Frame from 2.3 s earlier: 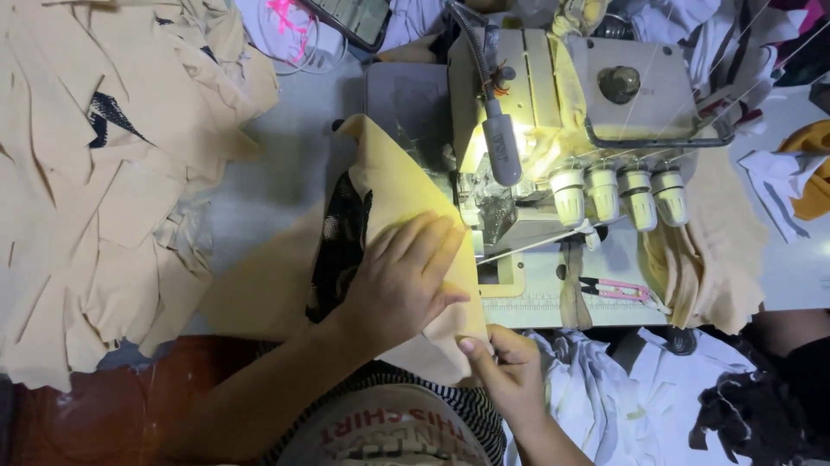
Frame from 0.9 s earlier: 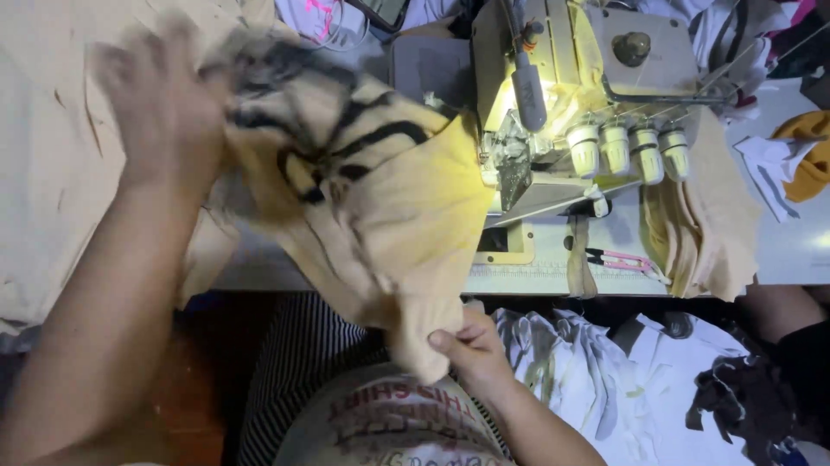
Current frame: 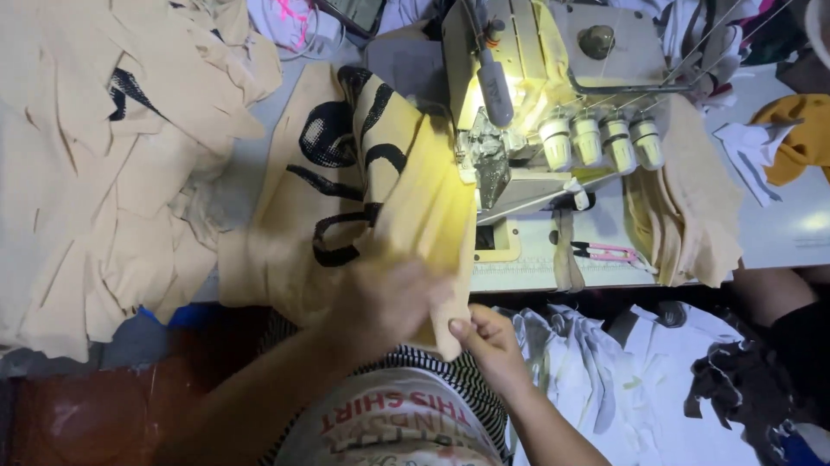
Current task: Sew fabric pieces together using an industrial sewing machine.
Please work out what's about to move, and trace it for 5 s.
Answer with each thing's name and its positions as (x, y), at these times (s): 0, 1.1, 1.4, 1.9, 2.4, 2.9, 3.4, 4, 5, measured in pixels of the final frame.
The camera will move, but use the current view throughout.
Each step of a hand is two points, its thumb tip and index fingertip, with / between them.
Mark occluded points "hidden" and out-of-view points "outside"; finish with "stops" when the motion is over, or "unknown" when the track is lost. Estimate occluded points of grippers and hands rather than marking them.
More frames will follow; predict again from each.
beige shirt with black print: (370, 207) (370, 197) (369, 205) (337, 212) (340, 209) (349, 209) (349, 219) (355, 226) (354, 229)
left hand: (425, 282)/(438, 282) (445, 258)/(463, 236) (263, 246)/(254, 237) (403, 215)/(408, 182) (417, 180)/(421, 186) (440, 250)/(450, 273) (417, 258)/(436, 249) (428, 312)/(445, 295) (446, 337)/(441, 342)
right hand: (443, 319)/(447, 337) (465, 263)/(460, 276) (454, 291)/(453, 300) (441, 305)/(446, 316) (448, 304)/(442, 303) (450, 302)/(448, 306) (446, 283)/(447, 286) (436, 315)/(440, 321) (451, 354)/(451, 341)

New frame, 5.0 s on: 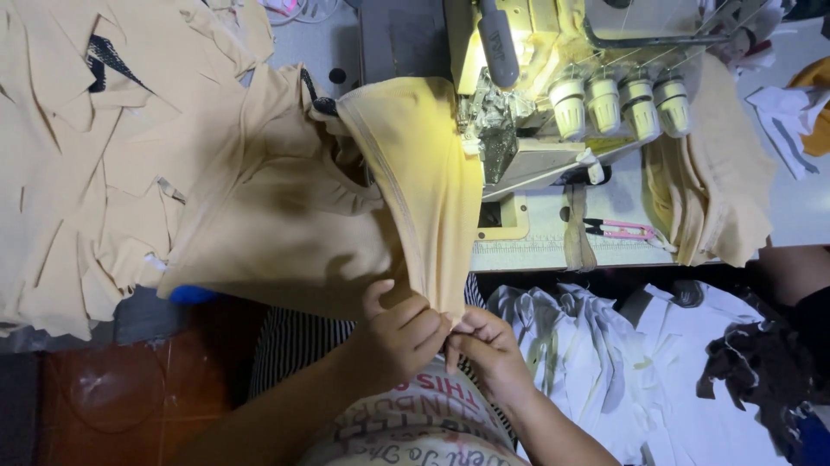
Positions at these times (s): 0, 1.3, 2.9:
beige shirt with black print: (350, 207) (335, 162) (546, 360)
left hand: (447, 321)/(443, 325) (425, 175)/(453, 157) unknown
right hand: (454, 336)/(454, 323) (477, 188)/(480, 174) (562, 458)/(573, 423)

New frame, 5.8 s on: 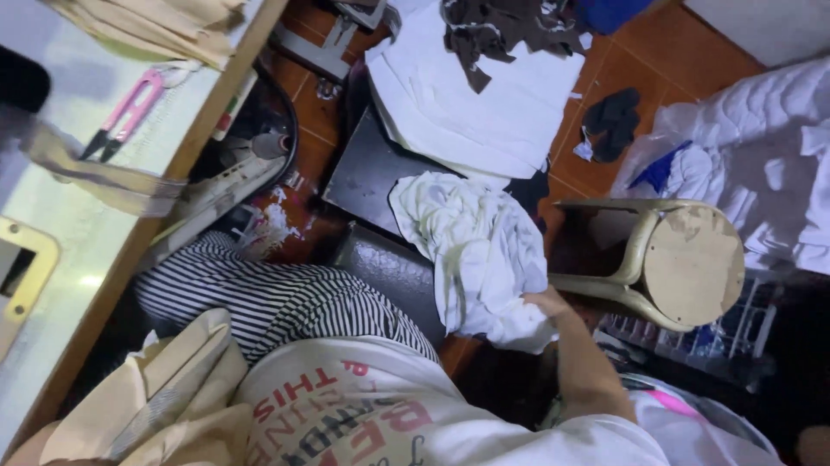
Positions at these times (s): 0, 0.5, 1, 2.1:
beige shirt with black print: hidden hidden (223, 361) (364, 220)
bundle of white garments: (476, 255) (474, 257) (471, 281) (471, 281)
right hand: (517, 299)/(520, 289) (472, 283)/(478, 281) (474, 231)/(476, 225) (470, 281)/(460, 271)

